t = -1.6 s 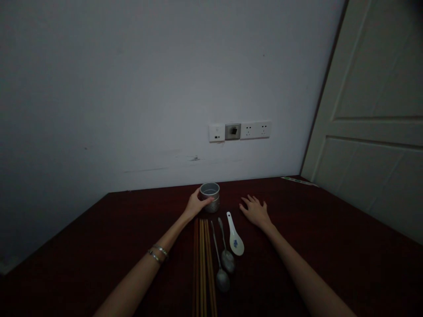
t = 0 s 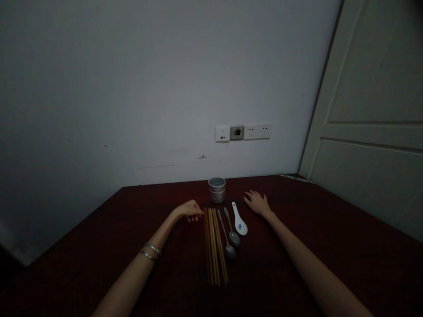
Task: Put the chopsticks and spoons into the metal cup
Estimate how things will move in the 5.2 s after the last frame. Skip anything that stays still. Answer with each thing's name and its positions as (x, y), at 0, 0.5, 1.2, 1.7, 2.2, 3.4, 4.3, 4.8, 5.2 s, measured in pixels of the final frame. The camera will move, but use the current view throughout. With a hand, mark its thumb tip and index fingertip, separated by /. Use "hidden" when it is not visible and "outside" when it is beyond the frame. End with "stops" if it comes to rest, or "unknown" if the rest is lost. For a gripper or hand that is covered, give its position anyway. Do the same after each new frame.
pair of reddish-brown chopsticks: (207, 242) (207, 242) (207, 242) (208, 242) (208, 243) (201, 215) (215, 195) stops
left hand: (206, 215)/(200, 219) (206, 215)/(200, 219) (208, 218)/(201, 221) (209, 217)/(203, 217) (210, 219)/(204, 217) (203, 186)/(198, 190) (214, 170)/(211, 172) (218, 169)/(218, 170) (217, 171)/(219, 171)

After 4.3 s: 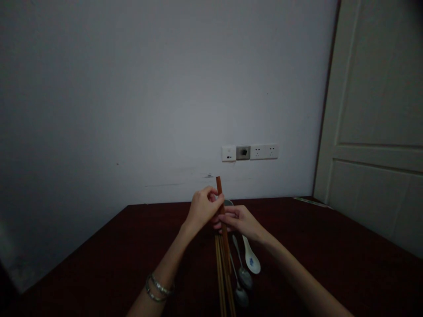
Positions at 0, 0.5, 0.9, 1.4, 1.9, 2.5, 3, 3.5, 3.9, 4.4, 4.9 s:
left hand: (221, 195)/(219, 197) (226, 197)/(226, 196) (225, 198)/(227, 197) (229, 201)/(232, 201) (231, 204)/(235, 205) (233, 207)/(236, 208) stops
right hand: (219, 217)/(214, 218) (221, 226)/(213, 223) (229, 208)/(222, 199) (227, 195)/(223, 184) (228, 197)/(223, 193) (230, 201)/(225, 194) (231, 201)/(225, 194) (234, 202)/(226, 190) (232, 201)/(224, 195) (232, 202)/(225, 195) (237, 202)/(227, 191)

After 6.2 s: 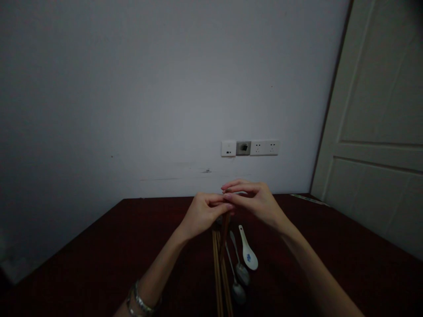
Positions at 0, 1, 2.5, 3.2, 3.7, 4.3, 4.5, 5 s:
pair of reddish-brown chopsticks: (224, 225) (228, 227) (225, 208) (222, 161) (220, 178) (218, 188) stops
left hand: (232, 206)/(237, 208) (234, 205)/(237, 206) (229, 218)/(232, 215) (181, 200)/(183, 203) (179, 205)/(181, 208) stops
right hand: (228, 197)/(225, 197) (227, 196)/(229, 200) (224, 177)/(224, 179) (221, 136)/(222, 138) (217, 155)/(219, 156) (215, 169)/(216, 169) (215, 170)/(215, 171) (214, 173)/(215, 174)

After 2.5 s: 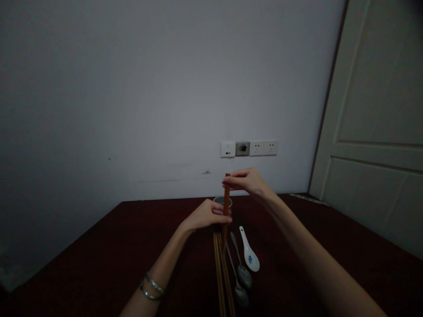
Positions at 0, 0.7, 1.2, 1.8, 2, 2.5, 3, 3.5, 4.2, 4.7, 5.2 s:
pair of reddish-brown chopsticks: (226, 210) (222, 162) (220, 179) (218, 189) stops
left hand: (231, 220)/(233, 217) (181, 202)/(182, 205) (179, 207)/(181, 210) stops
right hand: (225, 179)/(224, 181) (220, 138)/(222, 139) (217, 156)/(219, 157) (215, 170)/(216, 171) (214, 172)/(215, 172) (214, 174)/(214, 175) (215, 174)/(215, 175) (215, 174)/(215, 174) (215, 175)/(214, 175) (216, 177)/(215, 174) (240, 184)/(241, 182)

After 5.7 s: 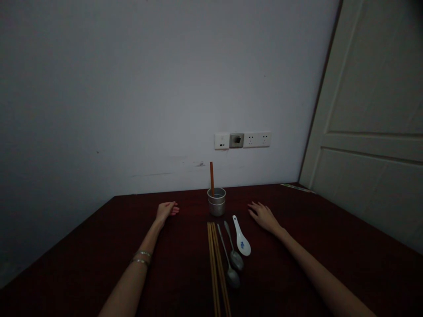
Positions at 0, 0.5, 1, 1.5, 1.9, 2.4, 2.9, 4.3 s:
pair of light wooden chopsticks: (213, 266) (213, 266) (213, 266) (213, 266) (211, 263) (211, 264) (210, 265) (216, 209)
left hand: (176, 202)/(177, 205) (176, 203)/(177, 207) (202, 238)/(198, 242) (211, 243)/(204, 248) (215, 243)/(207, 246) (214, 245)/(207, 248) (217, 244)/(214, 243) (220, 195)/(215, 193)
right hand: (249, 211)/(248, 205) (250, 212)/(248, 206) (250, 211)/(249, 206) (251, 212)/(249, 207) (251, 212)/(249, 207) (251, 212)/(250, 207) (251, 212)/(250, 207) (222, 176)/(217, 162)

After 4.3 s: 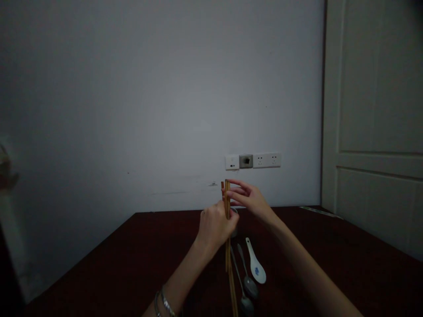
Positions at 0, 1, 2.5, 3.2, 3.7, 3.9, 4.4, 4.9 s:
left hand: (230, 211)/(225, 209) (237, 221)/(237, 226) (237, 221)/(236, 232) (238, 219)/(236, 231) (238, 221)/(235, 233) stops
right hand: (229, 193)/(226, 181) (228, 201)/(222, 199) (229, 200)/(223, 196) (231, 199)/(227, 183) (230, 199)/(227, 187) (230, 199)/(226, 187) (230, 199)/(224, 191) (230, 200)/(223, 191)

